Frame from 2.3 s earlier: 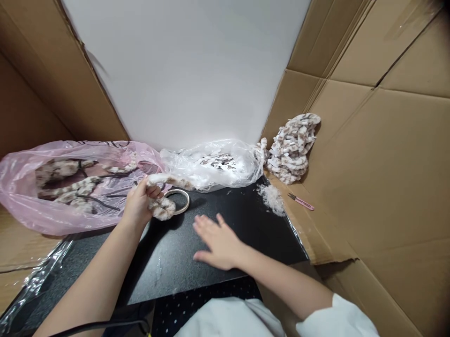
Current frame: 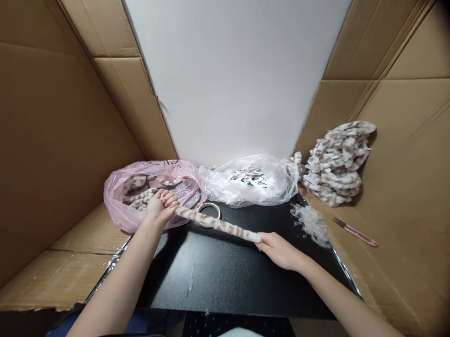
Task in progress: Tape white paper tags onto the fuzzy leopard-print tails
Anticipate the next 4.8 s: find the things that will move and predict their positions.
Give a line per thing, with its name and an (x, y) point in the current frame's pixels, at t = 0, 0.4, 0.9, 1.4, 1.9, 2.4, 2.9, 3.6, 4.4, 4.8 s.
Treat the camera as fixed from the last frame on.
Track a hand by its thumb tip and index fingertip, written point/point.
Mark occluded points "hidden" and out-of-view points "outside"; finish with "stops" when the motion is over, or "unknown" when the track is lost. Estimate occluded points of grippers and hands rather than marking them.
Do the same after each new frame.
fuzzy leopard-print tail: (207, 221) (203, 241) (221, 240) (226, 241) (215, 237) (207, 223) (176, 265) (172, 288) (175, 289) (177, 290)
left hand: (166, 190)/(160, 198) (190, 186)/(201, 193) (242, 204)/(243, 213) (244, 209)/(239, 219) (219, 183)/(215, 195) (156, 182)/(146, 199) (186, 222)/(177, 239) (204, 237)/(199, 250) stops
right hand: (257, 244)/(261, 252) (237, 237)/(233, 222) (240, 202)/(238, 202) (241, 208)/(241, 207) (218, 238)/(221, 217) (258, 235)/(257, 239) (214, 253)/(206, 250) (237, 228)/(227, 224) (327, 298)/(313, 285) outside

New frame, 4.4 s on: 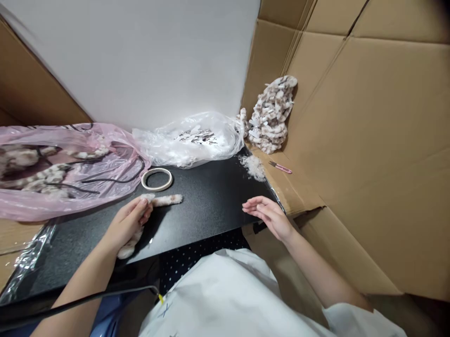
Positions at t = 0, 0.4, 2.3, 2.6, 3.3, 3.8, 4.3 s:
fuzzy leopard-print tail: (127, 249) (130, 249) hidden hidden (132, 247) (133, 246) (172, 210)
right hand: (257, 206)/(250, 204) (276, 239)/(269, 234) (296, 275)/(284, 266) (277, 260)/(267, 252) unknown

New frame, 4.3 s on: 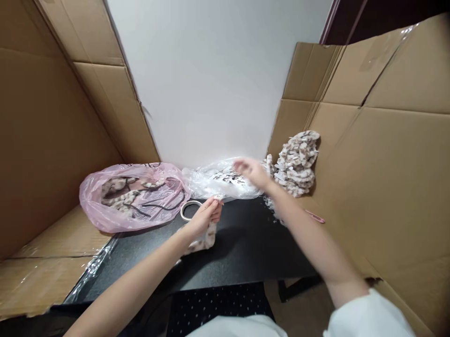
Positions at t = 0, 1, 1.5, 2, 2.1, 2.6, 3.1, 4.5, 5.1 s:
fuzzy leopard-print tail: (204, 242) (199, 251) (198, 253) (198, 252) (197, 252) (198, 251) (197, 253) (191, 255) (188, 259)
white paper tag: hidden (235, 169) (229, 204) (230, 217) (228, 213) (227, 212) (225, 216) (225, 218) (223, 208)
left hand: (220, 200)/(222, 205) (220, 204)/(218, 208) (220, 204)/(218, 208) (224, 209)/(222, 210) (225, 210)/(222, 211) (225, 210)/(223, 213) (226, 212)/(226, 214) (226, 214)/(227, 222) (227, 215)/(219, 225)

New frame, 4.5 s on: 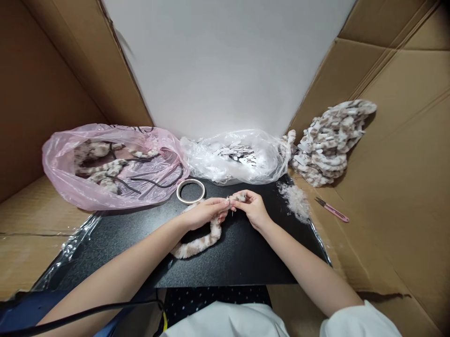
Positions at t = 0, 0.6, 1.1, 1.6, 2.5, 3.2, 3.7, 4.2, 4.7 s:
fuzzy leopard-print tail: (186, 250) (182, 253) (183, 244) (194, 173) hidden (198, 246) (204, 249) stops
white paper tag: (231, 207) (229, 196) (227, 184) (167, 93) hidden (225, 200) (222, 202) (219, 204) (221, 207)
left hand: (233, 203)/(232, 212) (233, 206)/(223, 214) (225, 183)/(221, 194) (127, 76)/(144, 101) unknown
right hand: (230, 202)/(234, 197) (226, 209)/(217, 202) (230, 203)/(228, 188) (227, 210)/(229, 216) (201, 214)/(197, 220) unknown

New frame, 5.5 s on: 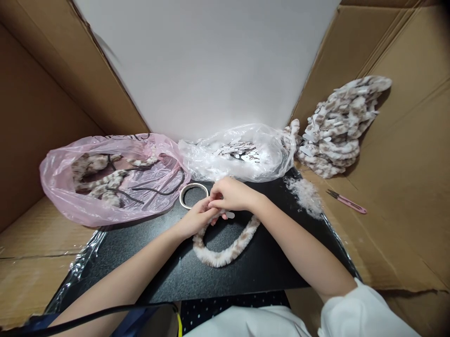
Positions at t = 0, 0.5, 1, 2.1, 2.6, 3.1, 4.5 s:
left hand: (225, 207)/(224, 209) (226, 210)/(224, 215) (226, 206)/(223, 208) (215, 209)/(215, 205) (222, 209)/(217, 207) (218, 211)/(220, 210) (206, 200)/(207, 193)
right hand: (210, 204)/(215, 207) (212, 198)/(214, 205) (270, 140)/(270, 142) (223, 212)/(216, 204) (226, 215)/(224, 207) (238, 210)/(227, 198) (208, 189)/(208, 191)

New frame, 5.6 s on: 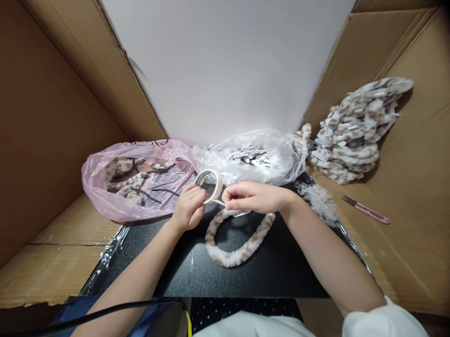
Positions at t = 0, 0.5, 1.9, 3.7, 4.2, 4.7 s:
roll of white tape: (208, 185) (207, 185) (206, 194) stops
short strip of white tape: (219, 202) (213, 208) hidden (283, 133) (280, 134) (295, 111)
right hand: (223, 211)/(232, 212) (223, 228)/(234, 228) (218, 200)/(223, 197) (280, 145)/(281, 148) (278, 147)/(279, 148) (284, 145)/(284, 113)

